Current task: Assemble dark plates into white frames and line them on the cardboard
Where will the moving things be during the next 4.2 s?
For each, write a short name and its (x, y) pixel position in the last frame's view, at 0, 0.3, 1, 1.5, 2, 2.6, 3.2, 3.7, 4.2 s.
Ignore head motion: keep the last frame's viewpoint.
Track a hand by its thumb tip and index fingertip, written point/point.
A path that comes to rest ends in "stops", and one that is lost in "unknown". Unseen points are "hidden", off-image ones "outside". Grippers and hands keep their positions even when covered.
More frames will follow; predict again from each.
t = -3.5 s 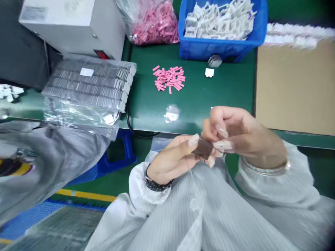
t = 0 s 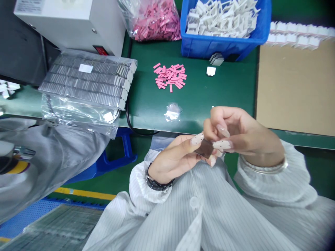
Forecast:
dark glass plate: (205, 149) (206, 149) (209, 144) (209, 146) (212, 147) (167, 133) (144, 127) (138, 131) (140, 131)
left hand: (197, 133)/(218, 155) (200, 134)/(218, 155) (202, 140)/(209, 154) (205, 145)/(211, 153) (208, 142)/(211, 153) (161, 127)/(175, 134) (135, 121)/(152, 127) (125, 126)/(146, 131) (128, 125)/(147, 130)
right hand: (218, 146)/(226, 134) (216, 148)/(225, 137) (213, 151)/(213, 146) (214, 149)/(212, 148) (213, 156)/(215, 150) (193, 153)/(201, 154) (178, 74)/(181, 72) (194, 36)/(193, 37) (192, 40)/(190, 29)

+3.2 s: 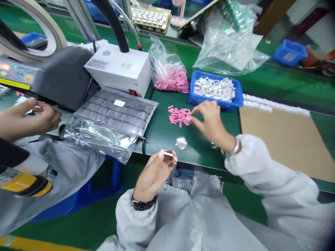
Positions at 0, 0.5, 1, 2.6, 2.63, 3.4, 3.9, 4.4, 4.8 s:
dark glass plate: (168, 155) (165, 159) (166, 158) (160, 162) (160, 162) (106, 169) (69, 186) hidden hidden
white plastic frame: hidden hidden (199, 87) (231, 75) (233, 74) (171, 105) (109, 154) (94, 157) (95, 165)
left hand: (164, 150)/(172, 156) (158, 154)/(169, 159) (160, 153)/(170, 158) (151, 159)/(167, 157) (151, 159)/(167, 157) (95, 170)/(110, 164) (57, 180)/(74, 175) (76, 179)/(68, 183) (72, 177)/(68, 186)
right hand: (190, 116)/(192, 115) (199, 93)/(198, 93) (198, 95)/(197, 89) (238, 68)/(240, 68) (238, 68)/(240, 68) (166, 115)/(168, 103) (101, 167)/(110, 151) (88, 174)/(97, 154) (91, 179)/(95, 163)

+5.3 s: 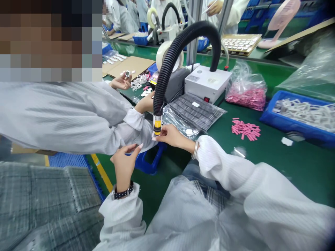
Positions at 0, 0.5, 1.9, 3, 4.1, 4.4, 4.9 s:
dark glass plate: hidden hidden (147, 149) (202, 159) (258, 150) (249, 156) (244, 161)
white plastic frame: (157, 136) (157, 134) (156, 138) (222, 158) (231, 155) (229, 153) (228, 158)
left hand: (141, 145)/(137, 146) (144, 148)/(140, 146) (143, 147)/(150, 148) (196, 154)/(207, 157) (223, 153)/(230, 153) (226, 156)/(227, 146) (225, 152)/(231, 150)
right hand: (152, 140)/(158, 138) (152, 138)/(156, 135) (152, 140)/(155, 136) (219, 163)/(216, 154) (248, 157)/(254, 144) (241, 164)/(245, 150) (241, 166)/(239, 157)

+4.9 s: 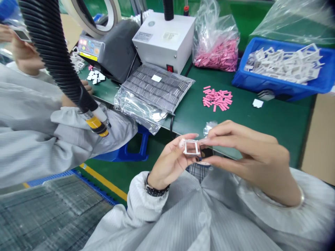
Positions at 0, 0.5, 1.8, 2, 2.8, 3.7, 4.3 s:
dark glass plate: (206, 153) (206, 163) (208, 150) (205, 151) (196, 146) (196, 135) (207, 137)
white plastic frame: (192, 148) (197, 161) (202, 151) (202, 151) (196, 146) (196, 135) (207, 137)
left hand: (187, 142)/(196, 136) (195, 150)/(203, 151) (198, 148)/(206, 146) (200, 148)/(205, 148) (191, 143)/(202, 138) (185, 137)/(207, 136) (194, 138)/(221, 136)
right hand: (204, 158)/(200, 149) (206, 168)/(201, 164) (207, 154)/(201, 147) (207, 156)/(202, 153) (198, 148)/(190, 138) (252, 102)/(260, 104) (255, 106)/(267, 102)

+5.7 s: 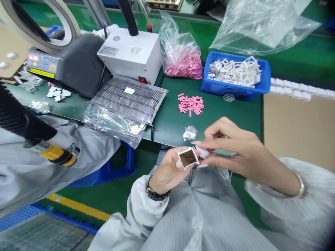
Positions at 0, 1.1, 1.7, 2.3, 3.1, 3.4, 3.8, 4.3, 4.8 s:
dark glass plate: (188, 158) (185, 155) (179, 154) (167, 155) (185, 148) hidden hidden hidden hidden
white plastic frame: (188, 158) (185, 155) (179, 154) (167, 155) (185, 148) (188, 149) (188, 148) (186, 149) (177, 139)
white backing plate: (202, 151) (196, 148) (192, 148) (182, 148) (197, 145) (187, 150) (186, 147) (185, 149) (176, 140)
left hand: (182, 161)/(196, 157) (179, 157)/(194, 155) (174, 159)/(191, 155) (156, 158)/(178, 155) (177, 148)/(196, 145) (180, 148)/(198, 150) (177, 147)/(196, 147) (178, 148)/(194, 146) (170, 137)/(184, 137)
right hand: (201, 160)/(195, 152) (198, 148)/(206, 151) (201, 123)/(209, 125) (196, 139)/(190, 136) (200, 156)/(191, 135) (191, 158)/(187, 147) (190, 155)/(185, 140) (189, 157)/(184, 152) (202, 118)/(196, 111)

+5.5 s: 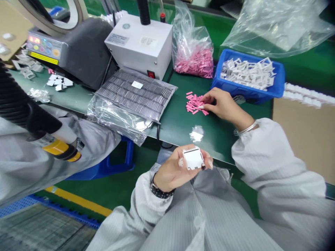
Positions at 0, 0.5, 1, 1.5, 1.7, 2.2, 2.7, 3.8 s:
white plastic frame: (193, 158) (195, 153) (201, 156) stops
white backing plate: (193, 159) (195, 154) (201, 157) (204, 159) (203, 158) (202, 156) (202, 157) (202, 159)
small pink strip: (202, 105) (209, 125) (209, 148) (212, 150) (212, 152) (214, 155) (210, 155) (201, 151)
left hand: (181, 160)/(204, 159) (184, 154)/(204, 154) (194, 157)/(207, 155) (197, 159)/(211, 158) (197, 158)/(210, 157) (197, 155)/(210, 153) (200, 157)/(205, 155) (196, 156)/(210, 155)
right hand: (199, 107)/(201, 104) (214, 121)/(213, 125) (221, 145)/(218, 156) (233, 151)/(229, 164) (230, 150)/(222, 159) (224, 158)/(220, 159) (217, 158)/(212, 159) (215, 151)/(201, 159)

